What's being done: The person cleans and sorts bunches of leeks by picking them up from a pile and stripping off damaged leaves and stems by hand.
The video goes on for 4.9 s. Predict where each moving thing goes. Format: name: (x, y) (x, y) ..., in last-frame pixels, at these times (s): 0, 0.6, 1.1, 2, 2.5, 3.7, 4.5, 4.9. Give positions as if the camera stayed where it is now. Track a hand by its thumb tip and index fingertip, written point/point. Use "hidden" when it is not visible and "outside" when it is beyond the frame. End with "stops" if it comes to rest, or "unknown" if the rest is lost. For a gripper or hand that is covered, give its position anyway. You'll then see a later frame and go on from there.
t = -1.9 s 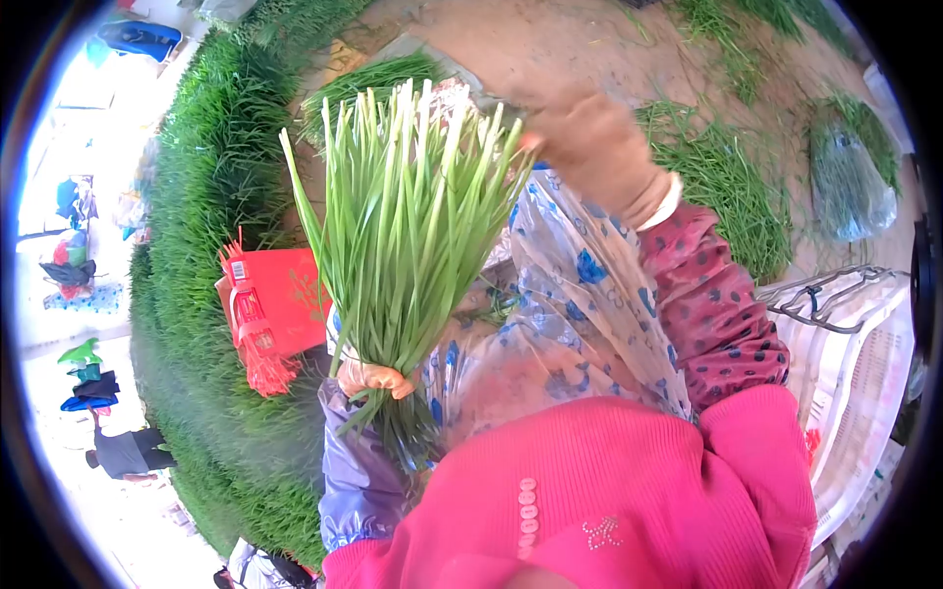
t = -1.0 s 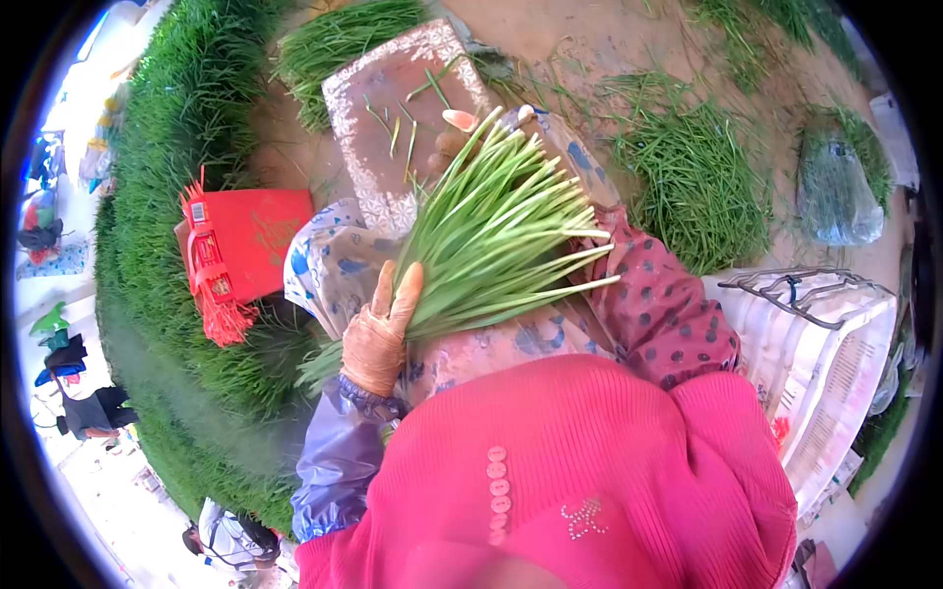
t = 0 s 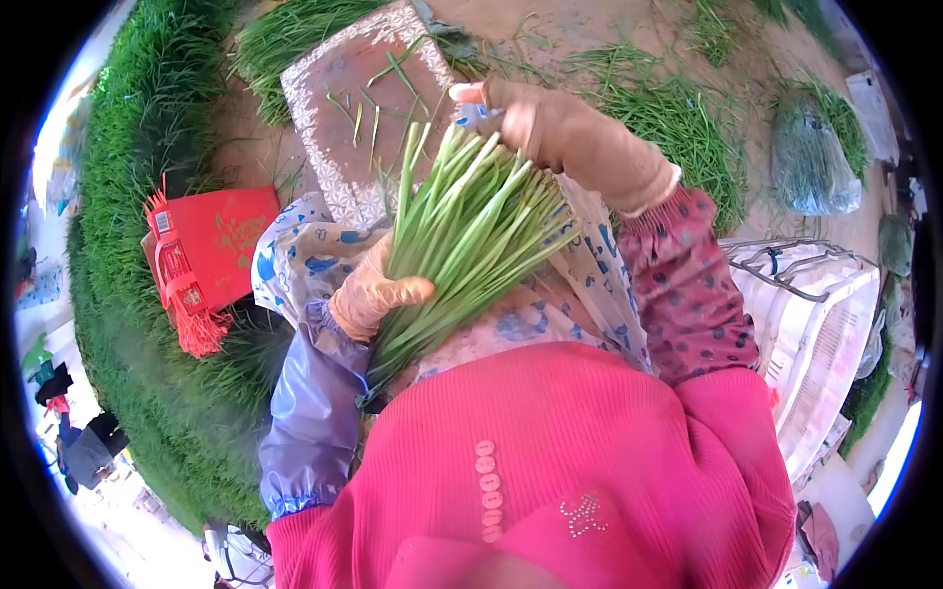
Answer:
bunch of green leeks: (457, 250) (448, 254) (448, 257) (437, 255) (444, 254) (453, 248) (431, 259) (441, 257)
left hand: (428, 296)/(451, 223) (408, 260)/(427, 230) (403, 245)/(433, 233) (402, 247)/(431, 230) (400, 246)/(434, 227) (429, 295)/(437, 246) (435, 291)/(416, 218) (447, 293)/(411, 215)
right hand: (489, 117)/(455, 103) (497, 189)/(468, 102) (512, 186)/(476, 111) (490, 148)/(483, 141) (513, 157)/(494, 128) (572, 56)/(566, 28) (452, 261)/(443, 113) (409, 180)/(411, 162)

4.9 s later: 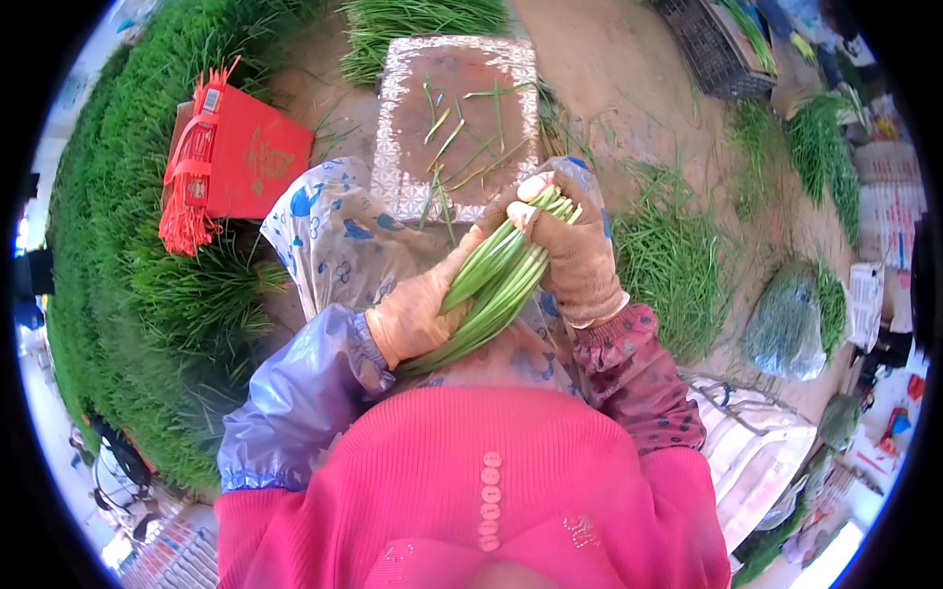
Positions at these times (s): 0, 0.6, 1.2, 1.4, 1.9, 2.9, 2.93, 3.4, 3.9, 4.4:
bunch of green leeks: (494, 280) (439, 130) (740, 66) (767, 47) (484, 197) (271, 151) (260, 144) (341, 74) (577, 135) (699, 233)
left hand: (467, 313)/(473, 231) (296, 210)/(236, 168) (356, 216)/(310, 152) (371, 231)/(336, 118) (448, 173)/(560, 101) (187, 64)/(204, 4) (200, 58)/(205, 4) (321, 14)/outside (209, 212)/(210, 205) (163, 238)/(158, 232)
right hand: (520, 206)/(527, 192) (535, 34)/(547, 31) unknown

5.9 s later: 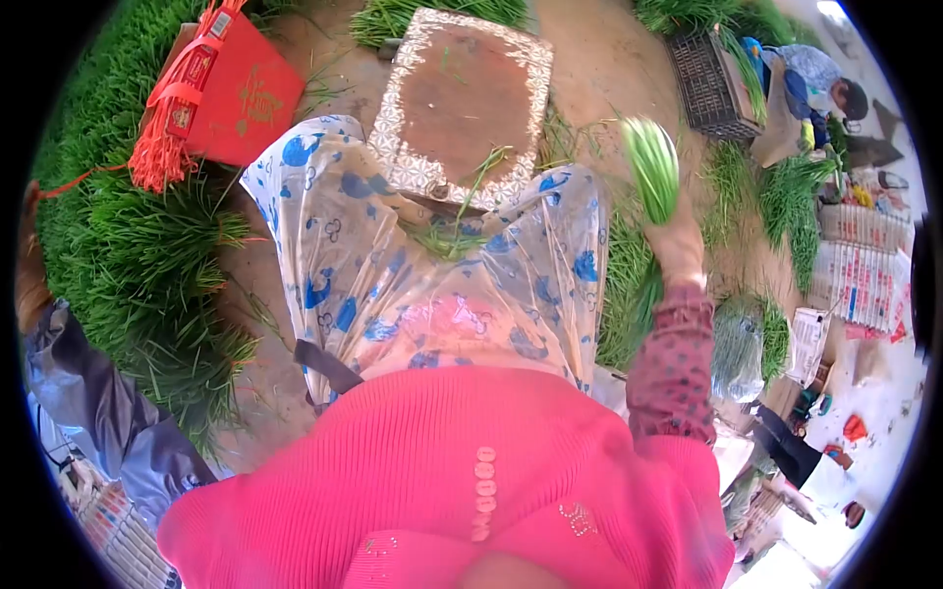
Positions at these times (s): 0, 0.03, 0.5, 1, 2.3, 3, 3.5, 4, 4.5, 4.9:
bunch of green leeks: (659, 221) (653, 208) (629, 202) (647, 270) (721, 279) (707, 216) (508, 88) (481, 97) (473, 100) (473, 100)
red tie string: (81, 178) (85, 171) (113, 117) hidden (463, 128) (477, 87) (483, 65) stops
right hand: (651, 220)/(672, 186) (640, 207)/(658, 175) (565, 155)/(568, 149) (656, 271)/(667, 247) (704, 265)/(731, 261) (692, 204)/(727, 180) (510, 92)/(503, 68) (491, 117)/(477, 68) (455, 12)/(454, 4) (428, 16)/(429, 10)

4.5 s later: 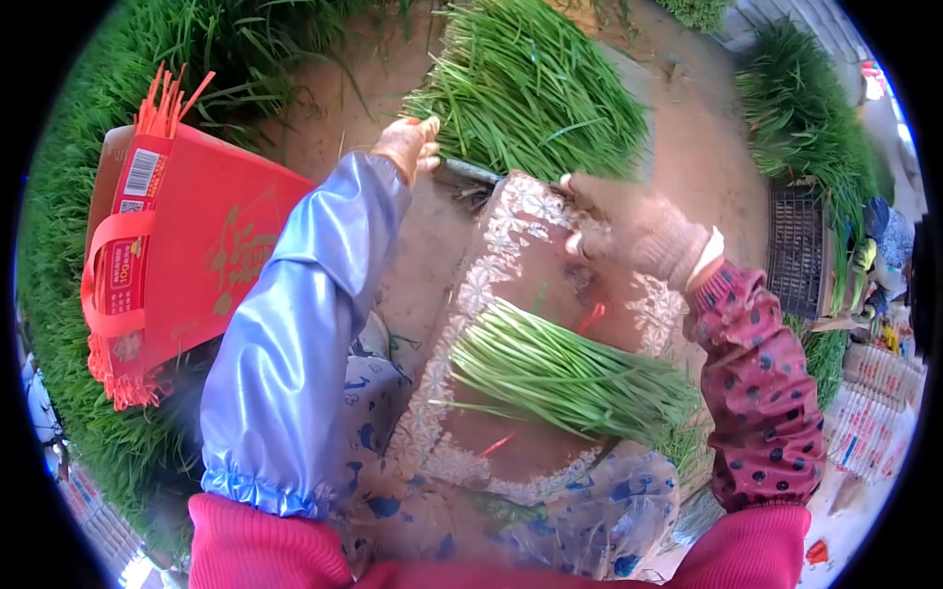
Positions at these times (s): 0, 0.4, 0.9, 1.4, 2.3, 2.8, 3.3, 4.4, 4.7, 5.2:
bunch of green leeks: hidden hidden hidden hidden (522, 109) (513, 109) (533, 103) (542, 116) (542, 128) (540, 118)
left hand: (437, 117)/(423, 120) (392, 116)/(391, 117) (422, 54)/(405, 64) (472, 35)/(446, 44) (466, 98)/(437, 83) (475, 99)/(456, 80) (468, 129)/(450, 103) (520, 94)/(494, 70) (509, 92)/(511, 74) (486, 87)/(486, 43)
right hand: (586, 240)/(584, 205) (527, 188)/(528, 161) (526, 185)/(535, 175) (527, 185)/(536, 174) (530, 150)/(539, 128) (485, 126)/(468, 71) (525, 86)/(526, 47) (508, 93)/(519, 54) (508, 121)/(506, 70) (515, 88)/(523, 65)

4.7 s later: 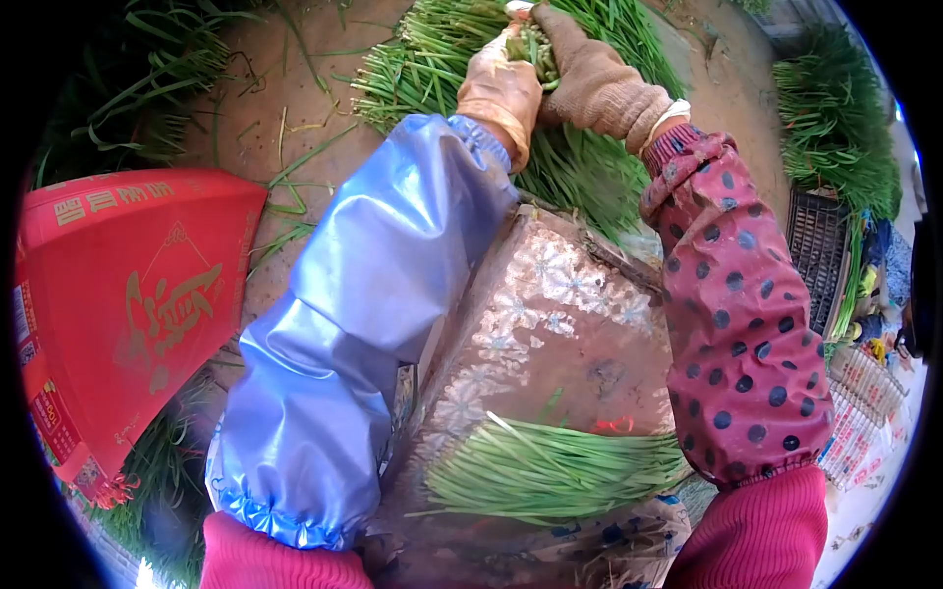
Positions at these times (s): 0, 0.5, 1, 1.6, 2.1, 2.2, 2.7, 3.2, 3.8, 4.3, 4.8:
bunch of green leeks: (567, 118) (565, 100) (573, 134) (830, 315) (840, 483) hidden outside hidden outside outside outside
left hand: (519, 55)/(523, 28) (485, 50)/outside (480, 53)/(477, 13) (444, 80)/(511, 15) outside/(637, 569) outside outside outside outside outside outside
right hand: (517, 106)/(517, 22) (531, 51)/(543, 17) (534, 77)/(528, 42) (890, 316)/(896, 308) unknown

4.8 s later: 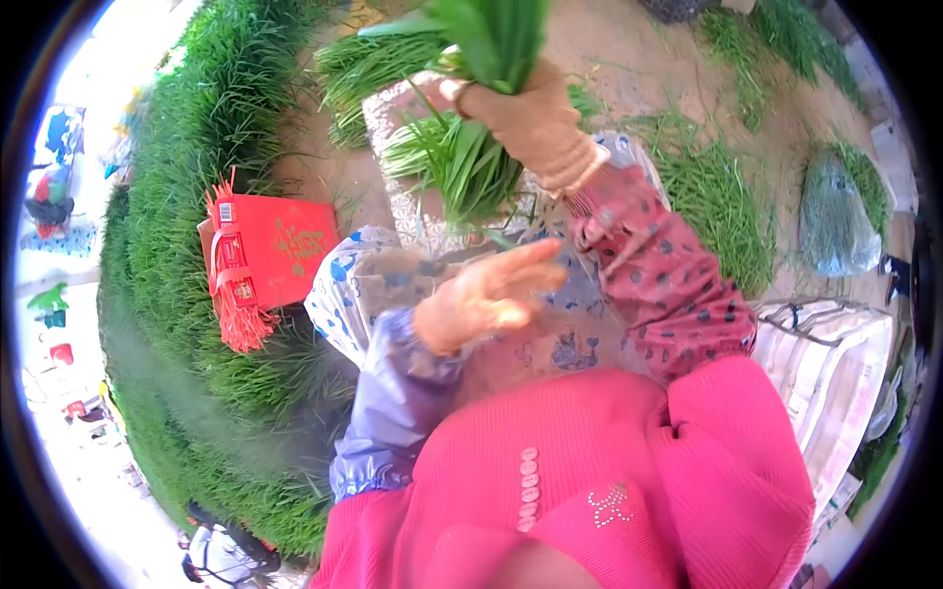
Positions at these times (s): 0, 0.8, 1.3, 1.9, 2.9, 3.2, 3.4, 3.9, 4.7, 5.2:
bunch of green leeks: (486, 96) (569, 147) (569, 192) (538, 238) (541, 233) (533, 241) (532, 242) (527, 232) (505, 205) (543, 222)
few damaged leek leaves: hidden hidden hidden (772, 176) (737, 193) (758, 206) hidden hidden hidden hidden
left hand: (526, 325)/(550, 244) (561, 157)/(580, 152) (544, 263)/(562, 231) (524, 301)/(525, 303) (510, 308)/(498, 316) (496, 307)/(487, 306) (497, 308)/(491, 299) (490, 314)/(500, 300) (491, 286)/(491, 283) (515, 293)/(532, 259)
right hand: (449, 94)/(452, 80) (596, 306)/(575, 286) (702, 160)/(671, 136) (718, 181)/(725, 169) (728, 192)/(716, 182) (775, 201)/(766, 195) (722, 219)/(738, 209) (674, 205)/(672, 177) (728, 214)/(727, 197) (736, 207)/(728, 194)

